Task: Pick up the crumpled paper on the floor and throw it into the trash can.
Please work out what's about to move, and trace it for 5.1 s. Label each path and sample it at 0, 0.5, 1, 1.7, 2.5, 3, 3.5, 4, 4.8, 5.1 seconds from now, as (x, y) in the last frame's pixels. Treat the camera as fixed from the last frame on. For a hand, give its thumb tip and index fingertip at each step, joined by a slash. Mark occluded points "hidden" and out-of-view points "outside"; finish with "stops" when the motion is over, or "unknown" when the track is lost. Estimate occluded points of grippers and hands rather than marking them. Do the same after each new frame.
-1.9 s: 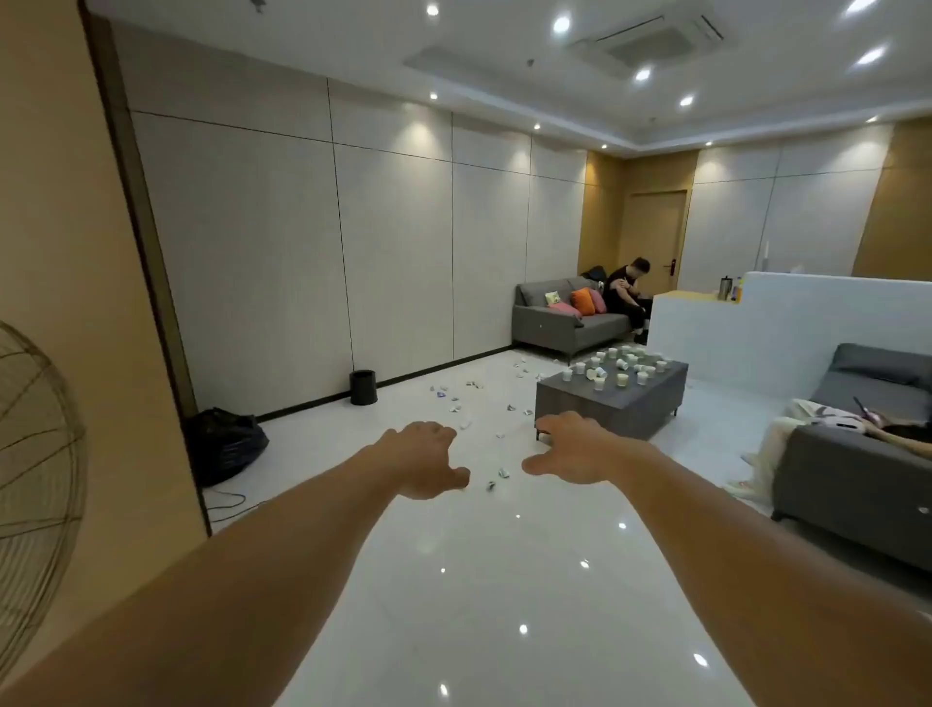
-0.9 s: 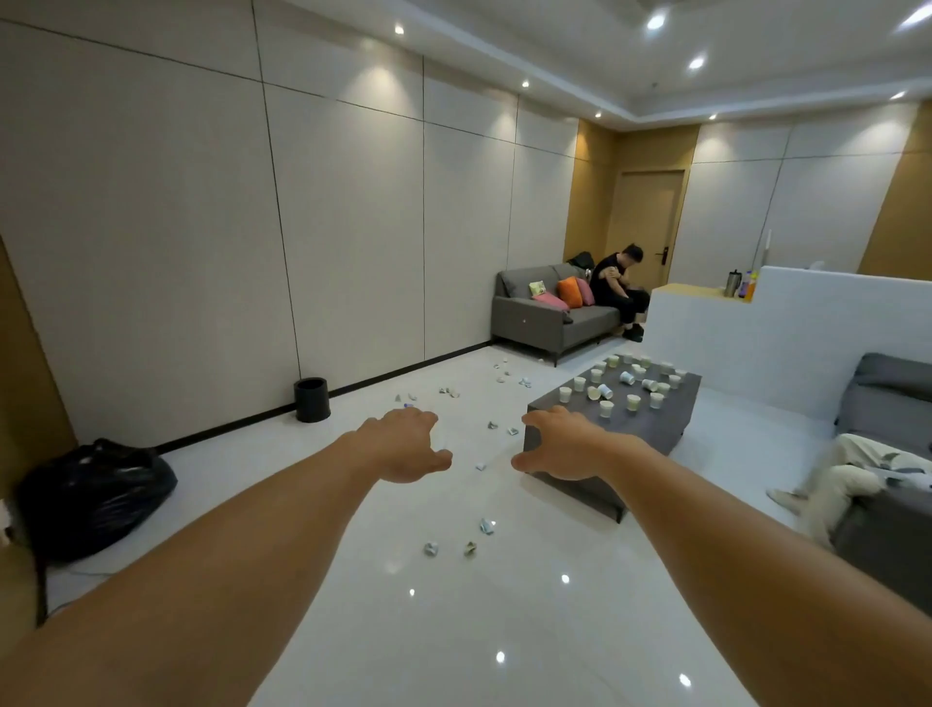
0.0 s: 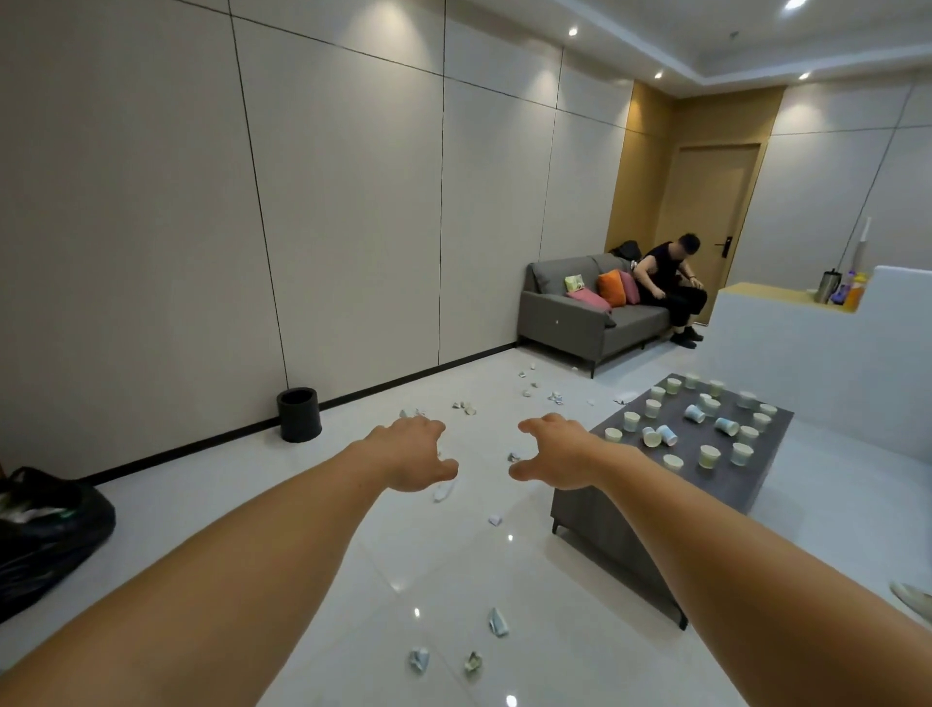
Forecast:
crumpled green and white paper cup: (472, 663) (472, 663) (472, 663) (472, 663) (423, 631) (382, 673) (342, 517) (308, 411) (292, 352) (283, 338)
crumpled blue and white paper cup: (418, 660) (418, 660) (418, 660) (418, 660) (418, 660) (416, 664) (377, 506) (344, 410) (316, 349) (306, 337)
left hand: (455, 461)/(438, 431) (455, 391)/(445, 376) (466, 429)/(454, 423) (449, 625)/(443, 621) (421, 618)/(423, 617) (383, 662)/(380, 662) (345, 511)/(339, 510) (311, 408)/(306, 408) (293, 347)/(288, 350) (285, 334)/(281, 336)
right hand: (510, 466)/(521, 419) (484, 396)/(493, 375) (483, 438)/(484, 426) (472, 657)/(471, 636) (424, 630)/(424, 611) (418, 663)/(412, 651) (372, 510)/(371, 495) (338, 411)/(340, 402) (312, 349)/(312, 344) (302, 337)/(302, 332)

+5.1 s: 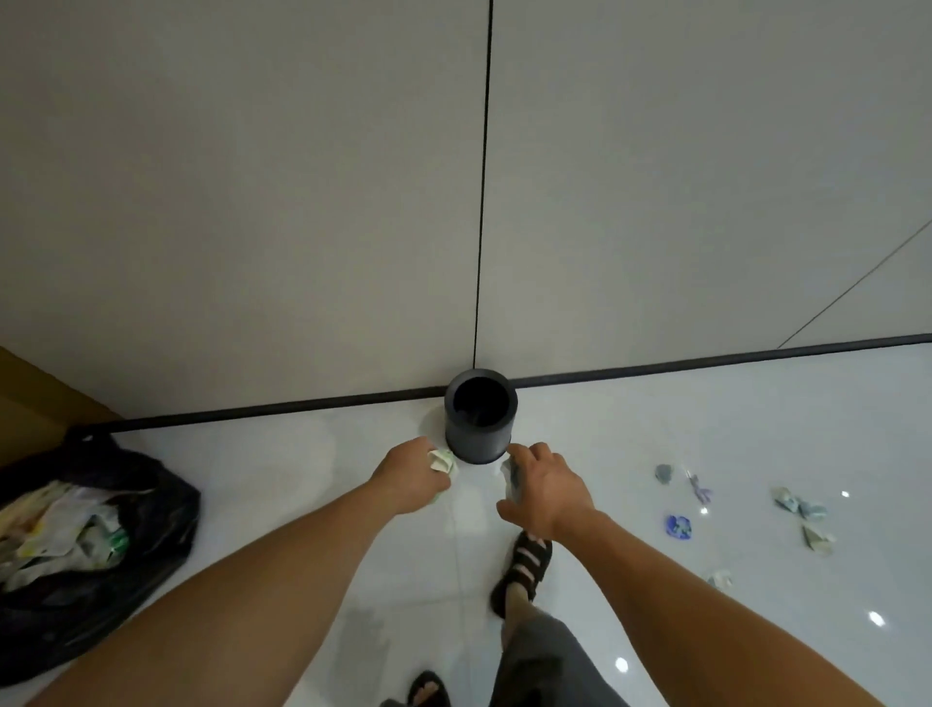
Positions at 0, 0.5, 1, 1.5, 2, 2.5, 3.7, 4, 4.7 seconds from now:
crumpled green and white paper cup: (441, 462) (475, 367) hidden hidden hidden hidden hidden hidden hidden
crumpled blue and white paper cup: (511, 477) (511, 386) (486, 392) hidden hidden hidden hidden hidden hidden
left hand: (445, 477)/(436, 459) (478, 374)/(472, 370) (477, 398)/(466, 386) (496, 341)/(492, 326) (586, 431)/(605, 405) outside outside outside outside
right hand: (496, 504)/(506, 449) (502, 394)/(510, 368) (484, 409)/(498, 385) (502, 363)/(528, 342) (575, 464)/(628, 464) outside unknown

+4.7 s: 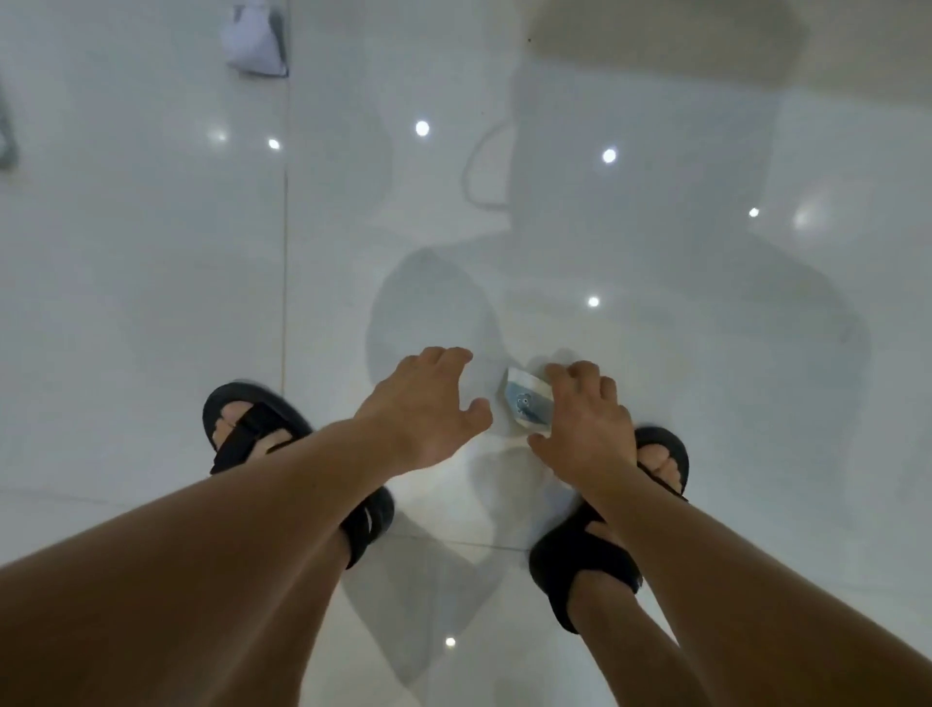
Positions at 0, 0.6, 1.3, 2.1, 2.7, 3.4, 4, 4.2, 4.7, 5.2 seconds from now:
flattened blue and white paper cup: (529, 399) (345, 294) (30, 130) hidden hidden hidden hidden hidden outside hidden
small pale lavender paper wad: (255, 41) (255, 41) (255, 41) outside hidden hidden outside outside outside outside
left hand: (489, 394)/(467, 339) (331, 285)/(341, 287) outside/(15, 152) unknown
right hand: (534, 430)/(552, 368) (335, 363)/(357, 255) (208, 74)/outside unknown

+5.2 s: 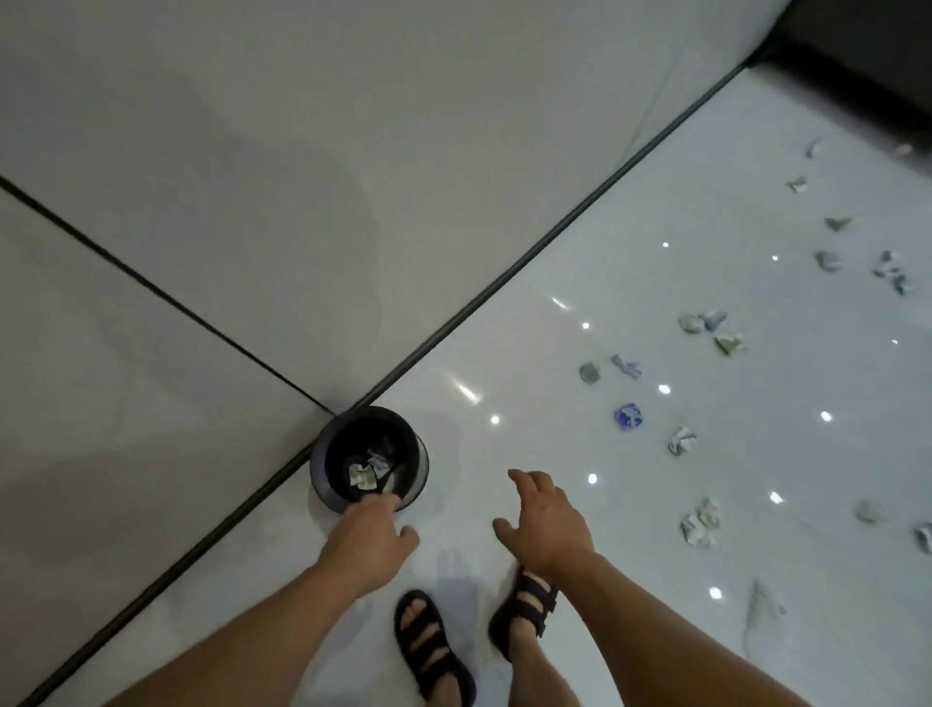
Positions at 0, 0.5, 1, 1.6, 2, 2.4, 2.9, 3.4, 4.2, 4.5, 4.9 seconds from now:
long white paper sheet: (763, 622) (763, 622) (763, 622) (763, 622) (763, 622) (770, 646) (771, 579) (695, 571) (718, 560) (666, 601) (551, 661)
crumpled off-white paper ball: (709, 513) (709, 513) (709, 513) (709, 513) (709, 513) (709, 513) (709, 513) (709, 513) (741, 528) (709, 536) (595, 574)
left hand: (411, 522)/(394, 495) outside/(767, 635) outside (854, 642)/(819, 609) (780, 649)/(754, 624) (800, 643)/(763, 609) (788, 559)/(782, 556) (711, 554)/(697, 551) (757, 563)/(705, 538) (711, 612)/(642, 586) (602, 680)/(514, 642)
right hand: (495, 516)/(512, 464) outside outside outside/(871, 645) (784, 676)/(776, 616) (794, 655)/(789, 634) (808, 586)/(786, 556) (733, 534)/(716, 500) (751, 534)/(728, 520) (727, 547)/(699, 532) (618, 593)/(579, 573)

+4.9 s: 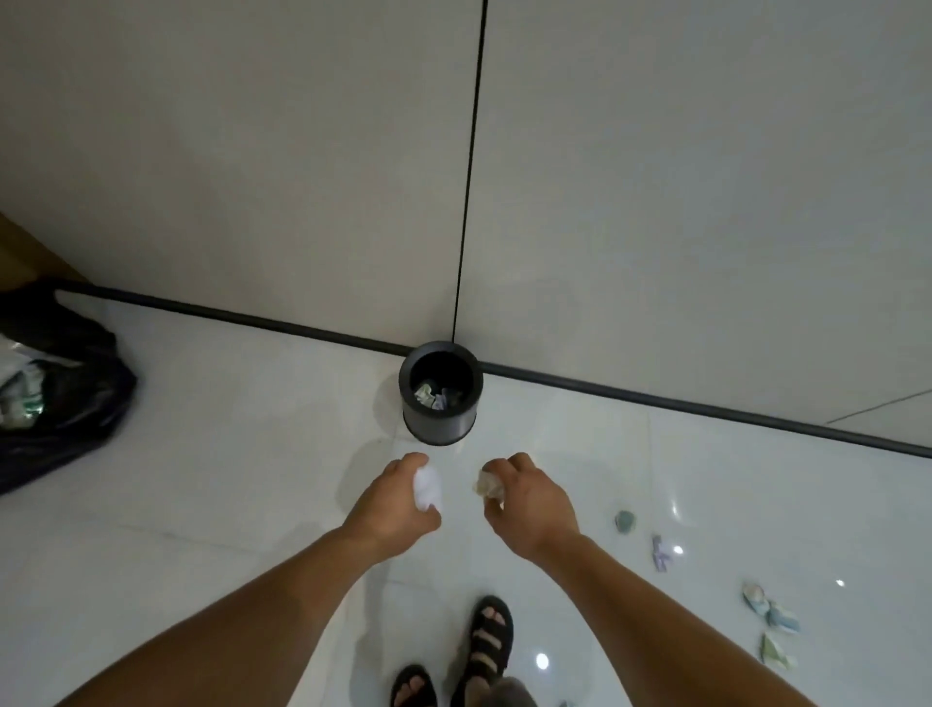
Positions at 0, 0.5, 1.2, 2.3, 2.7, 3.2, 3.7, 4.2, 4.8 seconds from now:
long white paper sheet: (425, 487) (426, 376) (442, 385) stops
crumpled off-white paper ball: (489, 485) (463, 366) hidden hidden hidden hidden hidden hidden hidden
crumpled blue and white paper cup: outside outside outside outside outside outside outside (607, 693) (611, 616)
left hand: (438, 509)/(423, 453) (444, 359)/(433, 332) (431, 367)/(427, 356) outside/(701, 704) outside outside/(687, 697) (590, 692)/(584, 671) (619, 688)/(612, 667) (622, 607)/(620, 610)
right hand: (490, 496)/(484, 470) (462, 369)/(466, 354) (441, 380)/(460, 368) outside outside outside outside (601, 703)/(622, 694) (642, 659)/(676, 645)

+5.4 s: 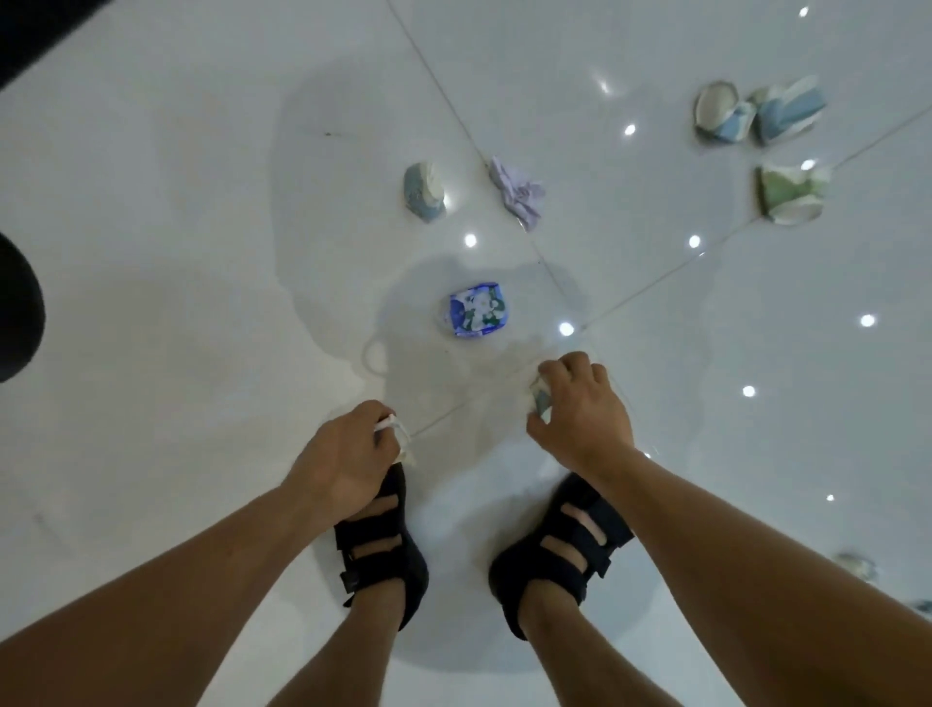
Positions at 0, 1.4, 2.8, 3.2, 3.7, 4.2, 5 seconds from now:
crumpled blue and white paper cup: (542, 398) hidden outside hidden hidden hidden hidden
bright blue patterned wrapper: (478, 311) (478, 311) (478, 311) (478, 311) (478, 311) (478, 311) (405, 274)

